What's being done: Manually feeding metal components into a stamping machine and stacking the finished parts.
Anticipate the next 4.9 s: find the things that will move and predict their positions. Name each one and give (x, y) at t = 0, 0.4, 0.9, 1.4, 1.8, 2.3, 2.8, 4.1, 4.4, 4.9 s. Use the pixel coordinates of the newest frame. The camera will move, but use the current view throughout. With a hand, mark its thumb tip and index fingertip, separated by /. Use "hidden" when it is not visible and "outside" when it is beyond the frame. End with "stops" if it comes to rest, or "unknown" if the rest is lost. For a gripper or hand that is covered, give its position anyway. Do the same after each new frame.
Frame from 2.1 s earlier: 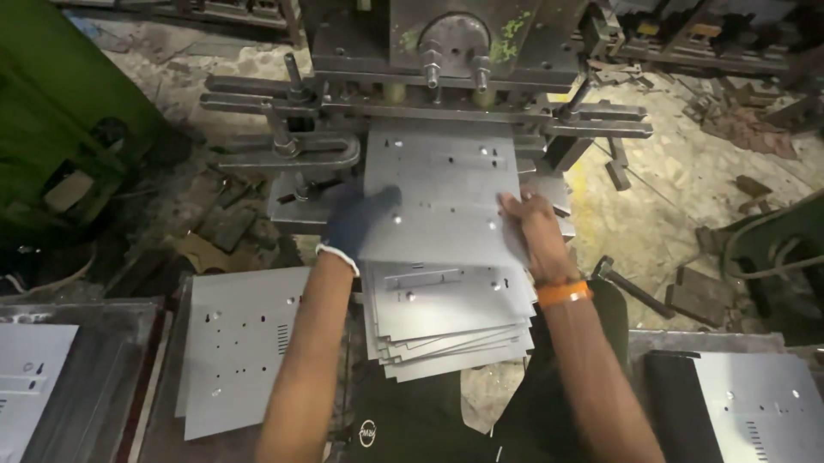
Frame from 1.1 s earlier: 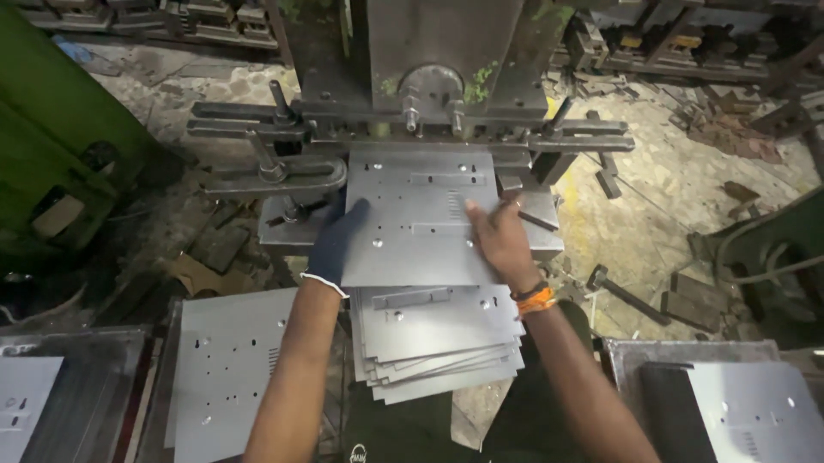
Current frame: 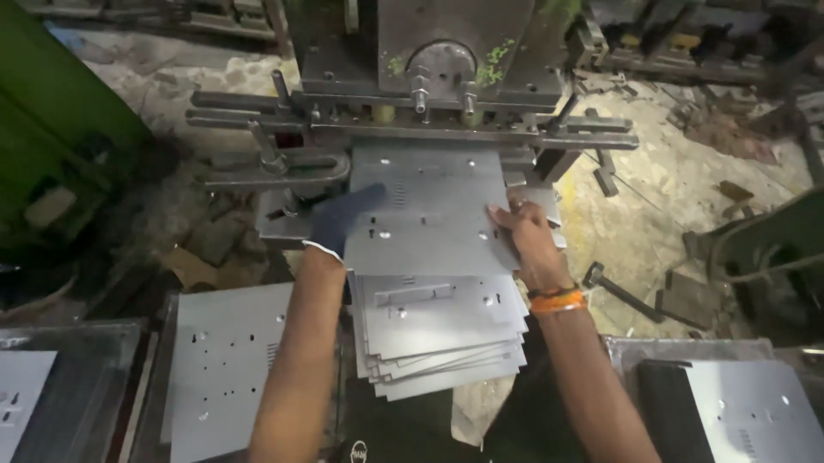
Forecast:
perforated grey metal sheet: (429, 206) (423, 208) (439, 257) stops
perforated grey metal sheet: (239, 369) (239, 369) (241, 364) (237, 359) (225, 352) (419, 248) (424, 195) (448, 266) (441, 212) (428, 198)
left hand: (378, 192)/(383, 183) (369, 187)/(369, 177) (226, 301)/(211, 296) (190, 387)/(182, 419) (175, 379)/(168, 411) (370, 266)/(374, 245) (368, 187)/(369, 182) (397, 282)/(411, 257) (390, 229)/(397, 218) (371, 198)/(375, 199)
right hand: (490, 211)/(494, 211) (485, 208)/(491, 198) (364, 334)/(343, 306) (272, 409)/(288, 388) (261, 385)/(272, 361) (488, 259)/(484, 267) (484, 196)/(485, 208) (432, 265)/(448, 212) (509, 219)/(520, 211) (489, 191)/(487, 197)

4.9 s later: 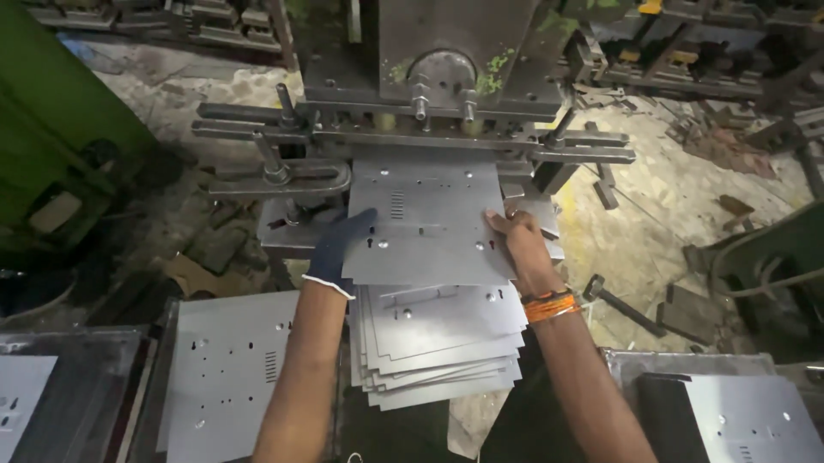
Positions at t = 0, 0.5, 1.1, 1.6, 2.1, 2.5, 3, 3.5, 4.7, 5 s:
perforated grey metal sheet: (427, 216) (427, 213) (430, 271) stops
perforated grey metal sheet: (239, 378) (239, 378) (234, 372) (235, 370) (238, 355) (406, 288) (422, 219) stops
left hand: (371, 214)/(376, 214) (361, 205)/(363, 193) (221, 330)/(212, 324) (186, 388)/(169, 415) (186, 397)/(182, 371) (349, 297)/(352, 270) (372, 208)/(376, 204) (369, 202)/(373, 196) (377, 203)/(385, 195) (370, 200)/(376, 190)
right hand: (488, 211)/(487, 217) (488, 211)/(494, 205) (311, 354)/(312, 324) (262, 419)/(270, 385) (284, 399)/(287, 374) (474, 297)/(489, 278) (482, 219)/(483, 228) (479, 220)/(487, 234) (500, 215)/(499, 216) (494, 208)/(505, 215)

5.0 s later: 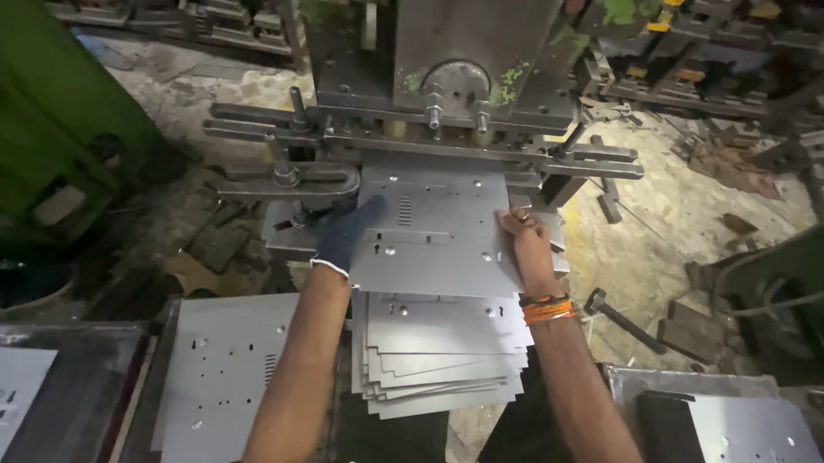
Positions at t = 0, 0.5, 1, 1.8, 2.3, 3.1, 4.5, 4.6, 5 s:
perforated grey metal sheet: (434, 224) (427, 221) (435, 281) stops
perforated grey metal sheet: (237, 381) (237, 381) (237, 381) (227, 372) (414, 273) (438, 221) (448, 237) (440, 226) (431, 220)
left hand: (380, 202)/(385, 193) (366, 198)/(368, 190) (286, 269)/(280, 262) (190, 399)/(188, 392) (355, 300)/(352, 265) (379, 214)/(383, 209) (397, 241)/(404, 229) (393, 217)/(399, 213) (387, 211)/(391, 204)
right hand: (502, 214)/(513, 221) (487, 213)/(482, 217) (484, 242)/(489, 221) (257, 418)/(268, 392) (482, 286)/(488, 271) (499, 224)/(501, 227) (509, 237)/(532, 225) (506, 230)/(502, 229) (495, 218)/(502, 219)

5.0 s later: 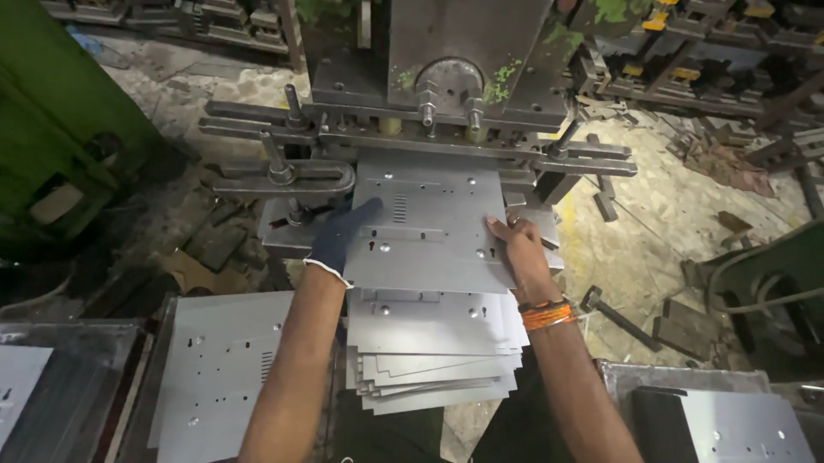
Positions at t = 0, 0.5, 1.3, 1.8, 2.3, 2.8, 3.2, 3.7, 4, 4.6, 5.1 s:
perforated grey metal sheet: (429, 220) (429, 224) (448, 293) stops
perforated grey metal sheet: (234, 377) (234, 377) (233, 385) (226, 372) (335, 316) (446, 231) (440, 227) (438, 227) (419, 283) (460, 260) (451, 228)
left hand: (385, 209)/(389, 203) (375, 202)/(377, 193) (204, 351)/(190, 343) (177, 375)/(170, 405) (264, 345)/(264, 313) (388, 221)/(388, 209) (381, 216)/(383, 209) (372, 214)/(379, 209) (332, 229)/(379, 224) (401, 280)/(415, 246) (386, 215)/(391, 210)
right hand: (494, 219)/(501, 219) (490, 225)/(491, 229) (261, 412)/(276, 364) (245, 417)/(264, 385) (412, 358)/(423, 314) (505, 226)/(506, 234) (498, 225)/(506, 244) (484, 227)/(521, 213) (460, 259)/(456, 208) (518, 260)/(532, 236) (514, 218)/(510, 225)

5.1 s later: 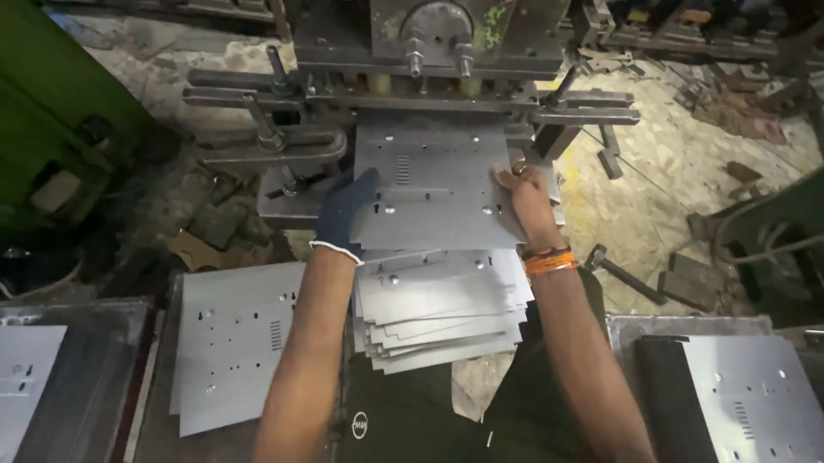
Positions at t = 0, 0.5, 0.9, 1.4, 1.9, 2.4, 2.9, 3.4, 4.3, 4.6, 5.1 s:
perforated grey metal sheet: (434, 181) (427, 185) (441, 235) stops
perforated grey metal sheet: (245, 345) (245, 345) (245, 345) (246, 336) (247, 317) (426, 180) (421, 170) (419, 211) (426, 175) stops
left hand: (370, 174)/(375, 169) (361, 176)/(364, 171) (300, 197)/(294, 190) (212, 336)/(177, 356) (209, 326)/(195, 342) (373, 187)/(376, 176) (363, 162)/(363, 151) (343, 183)/(367, 171) (386, 157)/(392, 149) (381, 152)/(384, 143) (376, 147)/(373, 137)
right hand: (497, 169)/(494, 176) (490, 172)/(497, 174) (482, 187)/(507, 147) (283, 365)/(289, 356) (285, 343)/(294, 313) (492, 184)/(485, 180) (482, 167)/(491, 180) (463, 187)/(468, 147) (488, 169)/(495, 176) (485, 170)/(496, 179) (484, 173)/(498, 162)

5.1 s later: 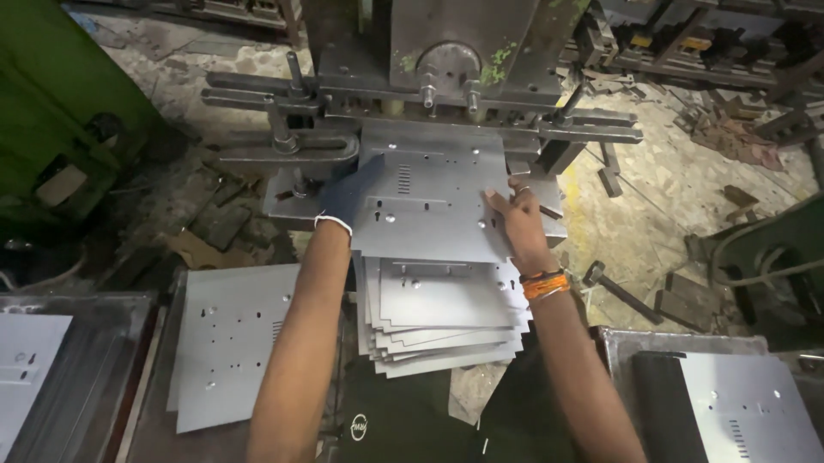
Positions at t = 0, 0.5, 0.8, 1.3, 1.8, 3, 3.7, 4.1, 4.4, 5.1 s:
perforated grey metal sheet: (433, 193) (446, 246) (446, 246) (446, 246) (446, 246) (446, 246) (446, 246) (446, 246) (446, 246) hidden
perforated grey metal sheet: (245, 343) (241, 351) (239, 348) (262, 324) (443, 196) (436, 299) (444, 193) (442, 188) (439, 189) (439, 237)
left hand: (386, 161)/(383, 151) (236, 264)/(223, 259) (198, 343)/(177, 373) (205, 329)/(191, 336) (388, 187)/(389, 177) (375, 213)/(415, 209) (388, 183)/(393, 184) (356, 173)/(365, 176) (328, 197)/(341, 189) (205, 318)/(192, 320)
right hand: (492, 192)/(505, 181) (360, 288)/(352, 267) (280, 374)/(275, 370) (317, 358)/(328, 329) (509, 203)/(510, 197) (441, 236)/(434, 166) (506, 193)/(510, 200) (503, 190)/(507, 187) (500, 190)/(501, 191) (302, 341)/(299, 319)

